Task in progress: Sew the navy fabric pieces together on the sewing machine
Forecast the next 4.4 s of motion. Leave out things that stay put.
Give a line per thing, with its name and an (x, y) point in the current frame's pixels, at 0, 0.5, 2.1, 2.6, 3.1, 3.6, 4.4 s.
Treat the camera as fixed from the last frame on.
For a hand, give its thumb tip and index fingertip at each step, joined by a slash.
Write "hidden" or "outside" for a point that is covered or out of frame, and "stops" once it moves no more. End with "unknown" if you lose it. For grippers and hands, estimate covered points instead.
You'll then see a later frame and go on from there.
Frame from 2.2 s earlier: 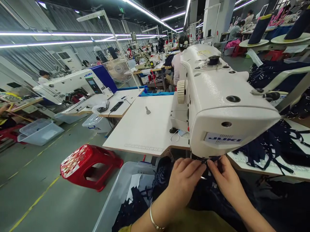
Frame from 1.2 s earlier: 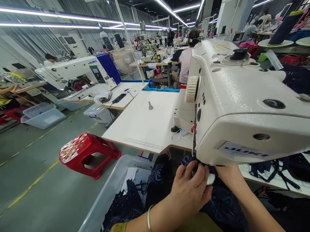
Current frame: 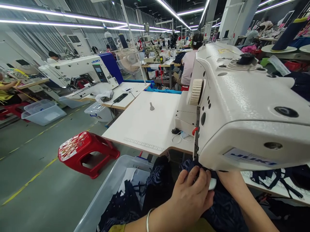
navy patterned garment: (223, 205) (220, 202) (188, 189) (214, 203) (209, 203) (212, 207) (217, 208)
left hand: (211, 190)/(211, 173) (211, 190)/(207, 172) (150, 173)/(148, 169) (183, 200)/(182, 202) (185, 169)/(191, 177) (208, 209)/(211, 207) (202, 190)/(206, 180)
right hand: (212, 158)/(209, 165) (210, 159)/(205, 155) unknown

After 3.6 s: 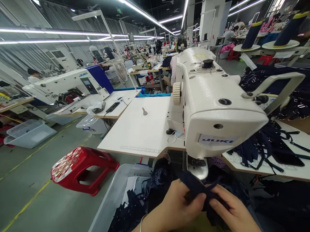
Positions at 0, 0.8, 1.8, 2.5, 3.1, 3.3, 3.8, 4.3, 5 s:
navy patterned garment: (206, 193) (210, 194) (210, 191) (213, 192) (213, 190) (215, 191) (197, 184) (211, 191) (207, 189)
left hand: (201, 195)/(204, 193) (196, 181)/(199, 171) (193, 181)/(200, 168) (194, 178)/(197, 167) (194, 177)/(199, 167) (199, 178)/(199, 169) (158, 163)/(164, 158) (193, 181)/(203, 172) (187, 176)/(198, 167)
right hand: (208, 197)/(201, 189) (209, 163)/(208, 161) (205, 161)/(203, 164) (205, 160)/(204, 168) (212, 166)/(211, 168) (221, 176)/(219, 175) (211, 170)/(208, 171) (206, 157)/(205, 158) (205, 157)/(206, 162)

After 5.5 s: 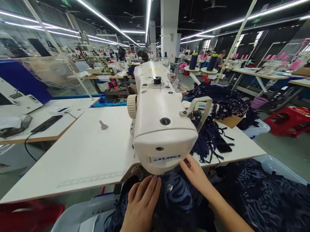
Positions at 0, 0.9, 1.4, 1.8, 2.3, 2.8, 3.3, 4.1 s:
navy patterned garment: (177, 197) (179, 200) (178, 202) (178, 200) (182, 202) (181, 206) (180, 209) (177, 205)
navy strap with metal slider: hidden hidden hidden (193, 129) (204, 161) (182, 170) (174, 172) (172, 175)
left hand: (154, 198)/(163, 181) (148, 201)/(164, 184) (154, 205)/(165, 185) (178, 223)/(168, 185) (174, 196)/(168, 182) (169, 202)/(171, 193) (166, 206)/(172, 192) (165, 207)/(172, 191)
right hand: (181, 160)/(180, 163) (213, 121)/(211, 123) (203, 136)/(202, 138) (185, 126)/(186, 125) (206, 152)/(201, 151) (180, 160)/(182, 163) (170, 171)/(171, 169) (169, 172)/(169, 165)

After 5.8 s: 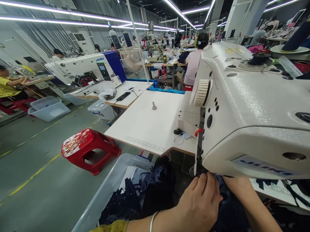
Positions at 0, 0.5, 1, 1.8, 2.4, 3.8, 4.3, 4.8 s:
navy patterned garment: (230, 209) (230, 209) (229, 211) (229, 212) (228, 213) (220, 193) (187, 196) (215, 212)
left hand: (223, 199)/(218, 179) (222, 198)/(216, 178) (219, 199)/(215, 178) (221, 197)/(218, 178) (221, 197)/(218, 178) (168, 183)/(159, 188) (151, 161)/(146, 160) (183, 182)/(182, 183)
right hand: (221, 163)/(215, 168) (213, 162)/(212, 168) (213, 159)/(208, 157) (214, 158)/(208, 156) (211, 159)/(207, 158) unknown

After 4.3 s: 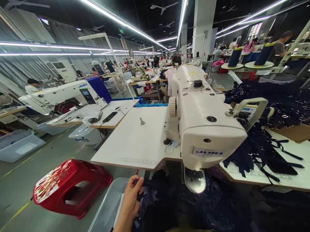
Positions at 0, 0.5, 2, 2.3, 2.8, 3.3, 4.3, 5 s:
navy patterned garment: (184, 205) (204, 208) (211, 218) (214, 221) (209, 210) (211, 219) (201, 209) (211, 209)
navy strap with metal slider: hidden (250, 178) (207, 204) (211, 212) (205, 190) (221, 205) (208, 177) (204, 174)
left hand: (144, 177)/(140, 178) (174, 188)/(174, 190) (199, 214)/(201, 223) (208, 223)/(214, 228) (202, 204)/(192, 201) (206, 210)/(204, 214) (191, 197)/(185, 186) (196, 197)/(204, 188)

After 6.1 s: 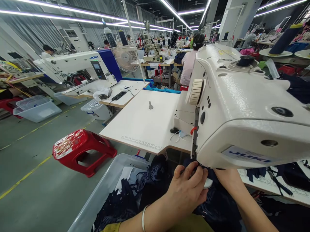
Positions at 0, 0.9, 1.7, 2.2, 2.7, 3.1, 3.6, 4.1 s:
navy patterned garment: (218, 203) (219, 197) (217, 189) (205, 202) (207, 209) (212, 211) (212, 211) (210, 206)
left hand: (205, 185)/(208, 171) (206, 181)/(204, 169) (204, 185)/(203, 178) (161, 179)/(166, 175) (201, 204)/(196, 204) (206, 219)/(203, 212) (210, 215)/(200, 207) (201, 189)/(209, 179)
right hand: (209, 156)/(206, 162) (210, 156)/(203, 153) unknown

